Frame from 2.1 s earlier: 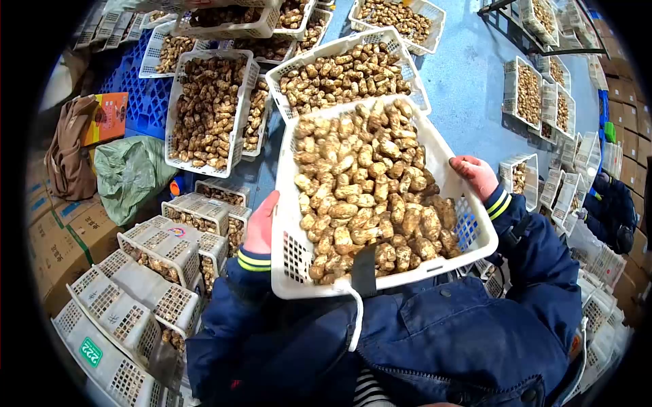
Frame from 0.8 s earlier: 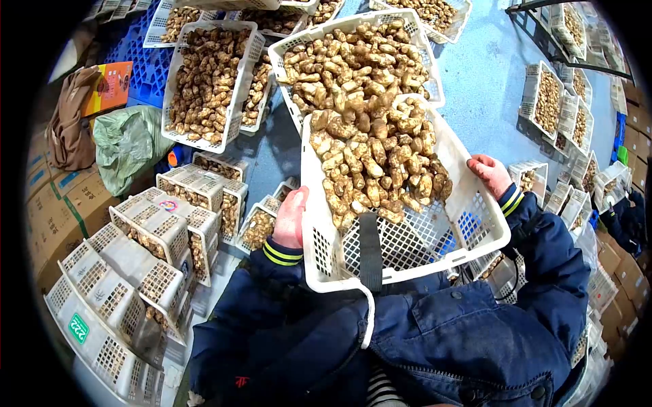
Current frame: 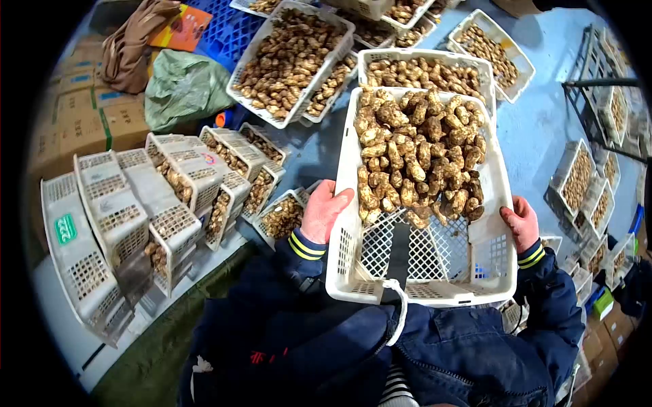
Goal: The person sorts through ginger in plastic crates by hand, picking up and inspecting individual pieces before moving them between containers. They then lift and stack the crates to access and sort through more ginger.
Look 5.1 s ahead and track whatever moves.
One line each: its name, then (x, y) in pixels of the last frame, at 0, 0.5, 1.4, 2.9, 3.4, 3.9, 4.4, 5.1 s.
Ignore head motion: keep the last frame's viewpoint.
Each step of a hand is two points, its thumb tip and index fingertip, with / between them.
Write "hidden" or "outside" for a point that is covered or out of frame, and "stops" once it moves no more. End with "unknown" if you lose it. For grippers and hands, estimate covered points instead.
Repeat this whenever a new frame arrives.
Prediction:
white plastic crate of ginger: (422, 193) (326, 114) (266, 64) (254, 67) stops
handful of ginger pieces: hidden hidden hidden hidden hidden hidden (418, 99) (355, 52)
left hand: (349, 190)/(349, 184) (235, 139)/(234, 137) (240, 80)/(230, 77) (376, 113)/(375, 94) (367, 95)/(362, 77) (389, 114)/(383, 90) (415, 113)/(407, 87) (363, 72)/(354, 52)
right hand: (503, 206)/(502, 197) (385, 79)/(389, 63) (405, 53)/(411, 45) (393, 92)/(390, 76) (406, 100)/(406, 85) (440, 97)/(458, 84) (423, 89)/(436, 81) (361, 48)/(365, 41)

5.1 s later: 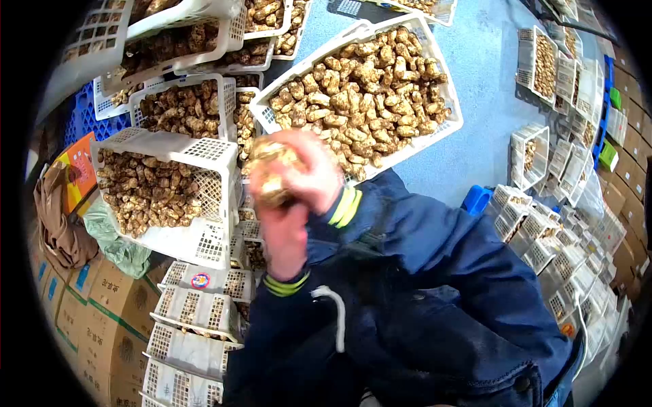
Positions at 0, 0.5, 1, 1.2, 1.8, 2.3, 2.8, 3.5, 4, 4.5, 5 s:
handful of ginger pieces: hidden hidden (365, 123) (359, 120) (159, 211) hidden hidden hidden hidden hidden hidden
knobbly ginger piece: hidden hidden hidden hidden hidden hidden hidden hidden (314, 116) (334, 120) (333, 119)
left hand: (304, 196)/(269, 162) (199, 230)/(188, 215) (353, 117)/(337, 111) (354, 111)/(338, 109) (185, 232)/(157, 213) (179, 208)/(167, 198) (314, 123)/(303, 103) (304, 115)/(291, 102) (318, 136)/(302, 105) (294, 187)/(296, 163) (285, 197)/(290, 175)
right hand: (278, 164)/(273, 139) (255, 148)/(251, 133) (368, 103)/(384, 92) (359, 103)/(367, 99) (165, 204)/(167, 182) (347, 64)/(352, 43) (383, 153)/(374, 132) (383, 128)/(375, 113) (323, 126)/(314, 96) (351, 105)/(324, 89) (348, 104)/(320, 95)

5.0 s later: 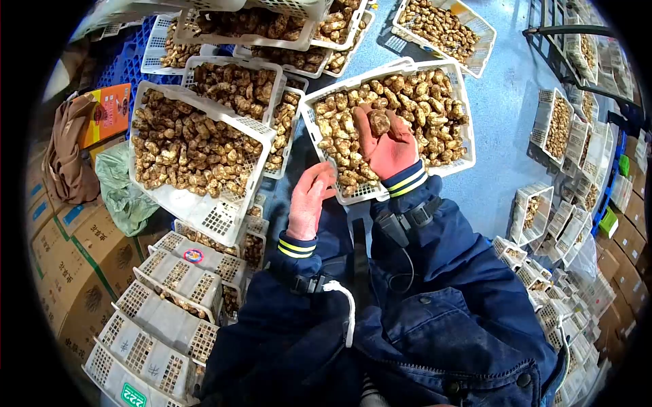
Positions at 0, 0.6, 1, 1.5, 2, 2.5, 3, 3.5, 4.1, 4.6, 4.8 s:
knobbly ginger piece: (379, 122) (378, 121) (376, 83) hidden hidden hidden hidden hidden hidden hidden hidden
oblong ginger piece: hidden hidden hidden hidden hidden hidden hidden hidden (321, 159) (371, 185) (414, 201)
left hand: (322, 175)/(328, 162) (316, 183)/(322, 169) (275, 189)/(280, 172) (247, 200)/(255, 180) (207, 217)/(204, 214) (216, 215)/(216, 207) (277, 221)/(281, 213) (262, 224)/(268, 220) (294, 196)/(295, 177) (334, 173)/(361, 153) (282, 176)/(369, 144)
right hand: (393, 113)/(374, 101) (383, 116)/(374, 99) (383, 75)/(375, 61) (366, 39)/(363, 33) (354, 79)/(351, 76) (349, 97)/(344, 94) (284, 142)/(290, 132) (279, 129)/(280, 128) (336, 162)/(333, 151) (378, 215)/(373, 162) (480, 238)/(424, 156)

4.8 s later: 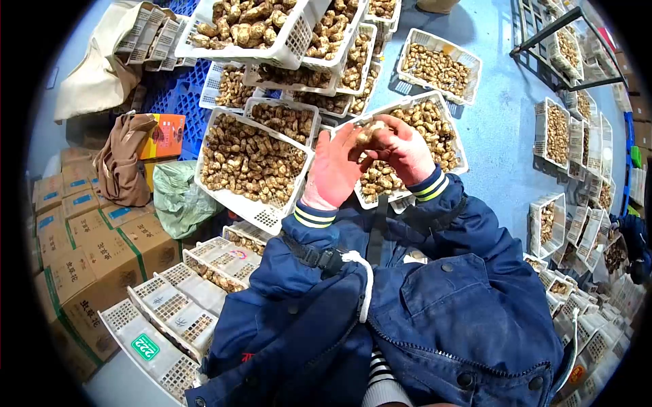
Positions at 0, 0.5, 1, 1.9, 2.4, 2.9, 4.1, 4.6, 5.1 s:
white plastic crate of ginger: (253, 168) (253, 168) (253, 168) (253, 168) (253, 168) (253, 168) (314, 187) (404, 151) (403, 151)
oblong ginger piece: (371, 134) (338, 144) (360, 121) (334, 136) (330, 128) (359, 94) hidden hidden hidden
left hand: (322, 130)/(355, 120) (316, 136)/(333, 119) (269, 132)/(305, 107) (257, 139)/(293, 104) (262, 134)/(295, 104) (269, 176)/(278, 167) (282, 215)/(280, 212) (350, 167)/(354, 161) (346, 183)/(353, 179)
right hand: (385, 128)/(371, 117) (362, 150)/(361, 123) (378, 135)/(375, 104) (346, 131)/(333, 113) (347, 125)/(331, 104) (360, 82)/(359, 84) (388, 183)/(385, 173) (466, 174)/(464, 164) (424, 170)/(419, 161)

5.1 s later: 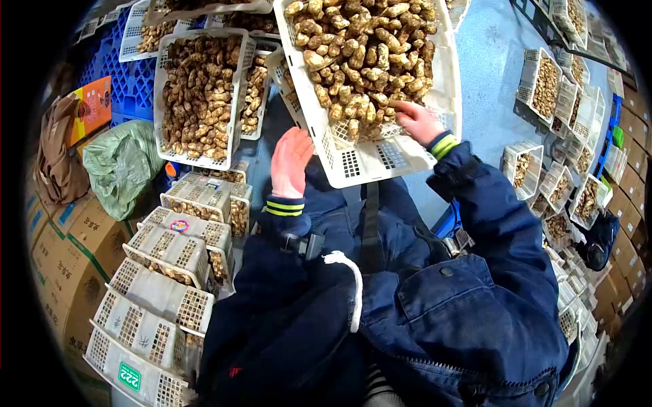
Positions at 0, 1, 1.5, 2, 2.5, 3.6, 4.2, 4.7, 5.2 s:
left hand: (284, 136)/(296, 125) (308, 162)/(321, 153) (308, 158)/(321, 151) (314, 156)/(327, 148) (317, 156)/(329, 150) (311, 158)/(324, 150) (313, 153)/(326, 147) (314, 151)/(326, 145) (324, 152)/(337, 146)
right hand: (400, 113)/(393, 100) (407, 111)/(398, 89) (406, 152)/(391, 151) (373, 103)/(371, 78) (355, 85)/(347, 64) (372, 146)/(368, 133) (384, 134)/(389, 122) (353, 88)/(356, 82) (383, 122)/(371, 117)

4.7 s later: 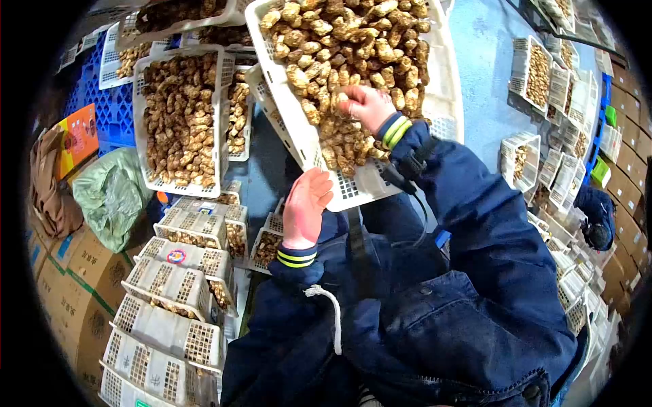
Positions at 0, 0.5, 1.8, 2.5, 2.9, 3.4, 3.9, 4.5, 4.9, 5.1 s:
small ginger piece: hidden hidden hidden hidden hidden hidden (393, 113) (406, 93) (366, 93) hidden
right hand: (342, 101)/(345, 93) (380, 139)/(366, 132) (421, 29)/(420, 15) (373, 59)/(378, 41) (384, 131)/(382, 124) (397, 84)/(397, 76) (409, 106)/(393, 90) (414, 102)/(399, 84) (366, 96)/(370, 83) (374, 116)/(371, 109)

